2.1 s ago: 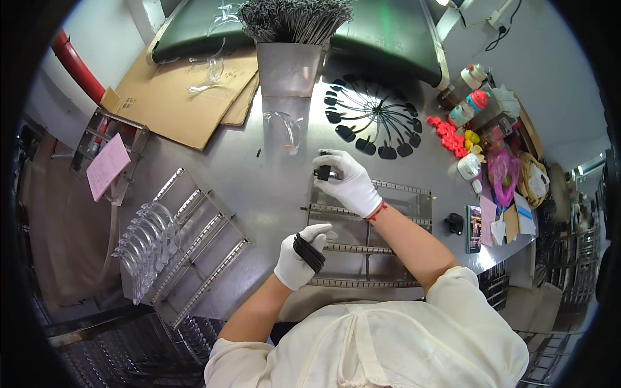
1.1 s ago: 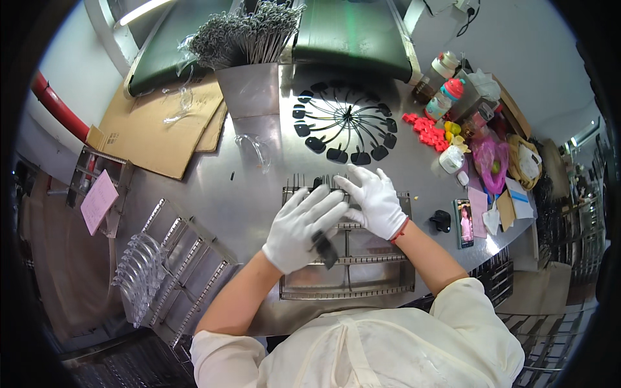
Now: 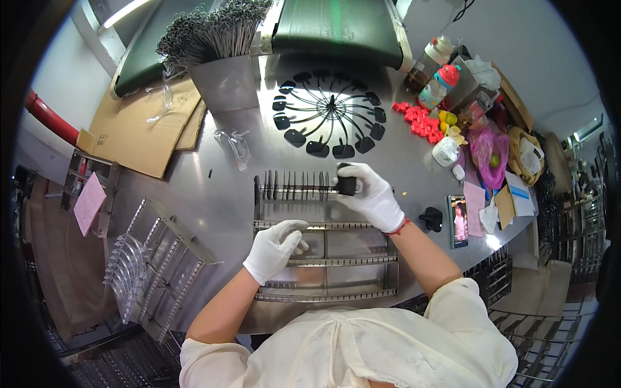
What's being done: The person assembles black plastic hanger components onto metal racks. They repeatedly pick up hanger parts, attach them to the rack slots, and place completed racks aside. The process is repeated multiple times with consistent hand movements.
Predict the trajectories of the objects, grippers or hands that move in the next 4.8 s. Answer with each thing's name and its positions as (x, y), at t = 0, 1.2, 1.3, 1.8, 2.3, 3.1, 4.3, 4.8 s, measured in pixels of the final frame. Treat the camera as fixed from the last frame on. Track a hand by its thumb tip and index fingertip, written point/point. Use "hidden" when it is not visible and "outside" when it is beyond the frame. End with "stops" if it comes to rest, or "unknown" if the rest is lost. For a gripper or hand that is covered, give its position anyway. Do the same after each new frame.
stack of black lenses: (346, 180) (364, 189) (366, 188) (377, 190) (394, 198) (383, 195) stops
slotted metal rack: (326, 242) (326, 242) (326, 242) (326, 242) (326, 242) (340, 247) (352, 249) (342, 251)
left hand: (298, 234)/(305, 226) (285, 226)/(288, 218) (284, 226)/(287, 218) (278, 225)/(283, 218) (353, 216)/(371, 180) (313, 191)/(310, 146) (106, 5)/(106, 14) (166, 180)/(177, 182)
right hand: (341, 199)/(341, 174) (351, 207)/(346, 192) (351, 209)/(345, 194) (376, 206)/(373, 180) (377, 219)/(388, 194) (345, 306)/(359, 296) (347, 303)/(359, 293) (360, 305)/(371, 298)

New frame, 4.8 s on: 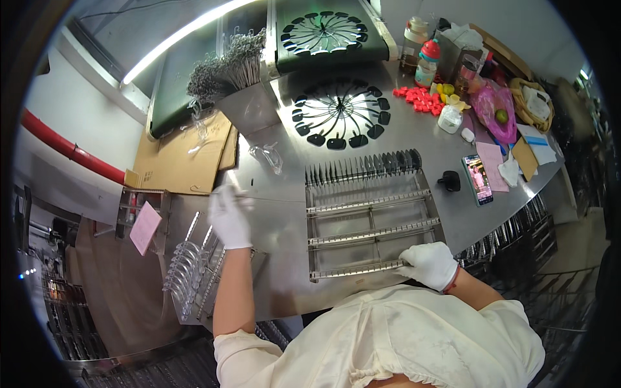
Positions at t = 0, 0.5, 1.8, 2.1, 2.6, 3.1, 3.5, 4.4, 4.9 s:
slotted metal rack: (371, 220) (386, 230) (348, 211) (361, 214) (342, 212) stops
thin metal wire rod: (262, 199) (253, 181) hidden hidden hidden hidden hidden hidden hidden
clear safety glasses: (198, 137) (198, 137) (198, 137) (198, 137) (198, 137) (202, 140) (195, 152) (205, 254) (199, 239)
clear safety glasses: hidden hidden hidden hidden (186, 111) (196, 124) (181, 155) (148, 296) (145, 295)
left hand: (217, 185)/(226, 186) (228, 167)/(240, 171) (289, 196)/(276, 184) (287, 194)/(279, 183) (308, 192)/(302, 185) (257, 284)/(242, 273) (243, 288)/(234, 280) (172, 296)/(179, 296) (173, 300)/(177, 296)
right hand: (398, 271)/(408, 263) (412, 281)/(425, 273) (380, 231)/(386, 220) (392, 150)/(387, 145) (283, 181)/(287, 159) (208, 129)/(222, 122) (206, 151)/(206, 155) (209, 245)/(212, 241) (197, 228)/(212, 224)

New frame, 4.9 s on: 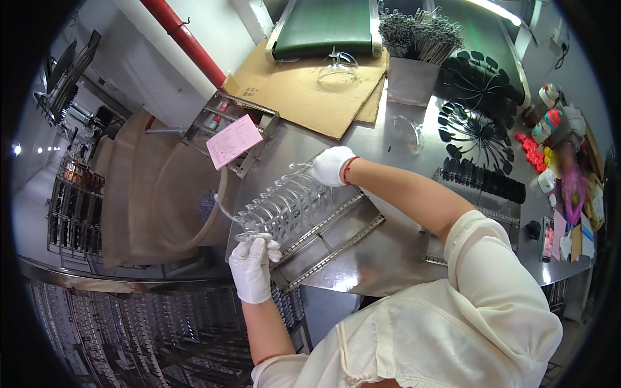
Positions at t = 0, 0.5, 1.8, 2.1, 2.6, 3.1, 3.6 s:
clear safety glasses: (243, 225) (329, 160) (323, 172) stops
clear safety glasses: (337, 74) (337, 74) (316, 75) (329, 117) (349, 171) (330, 163) (324, 167)
clear safety glasses: (343, 60) (343, 60) (329, 65) (277, 118) (243, 173) (246, 188) (313, 243)
left hand: (259, 239)/(265, 236) (189, 199)/(209, 192) (324, 185)/(315, 154) (304, 152)/(288, 137) (262, 190)/(268, 189) (261, 211)/(269, 211) (305, 239)/(314, 238)
right hand: (310, 169)/(324, 171) (327, 161)/(328, 167) (321, 80)/(325, 73) (328, 112)/(309, 121) (341, 159)/(347, 171) (326, 161)/(345, 168) (319, 185)/(318, 203)

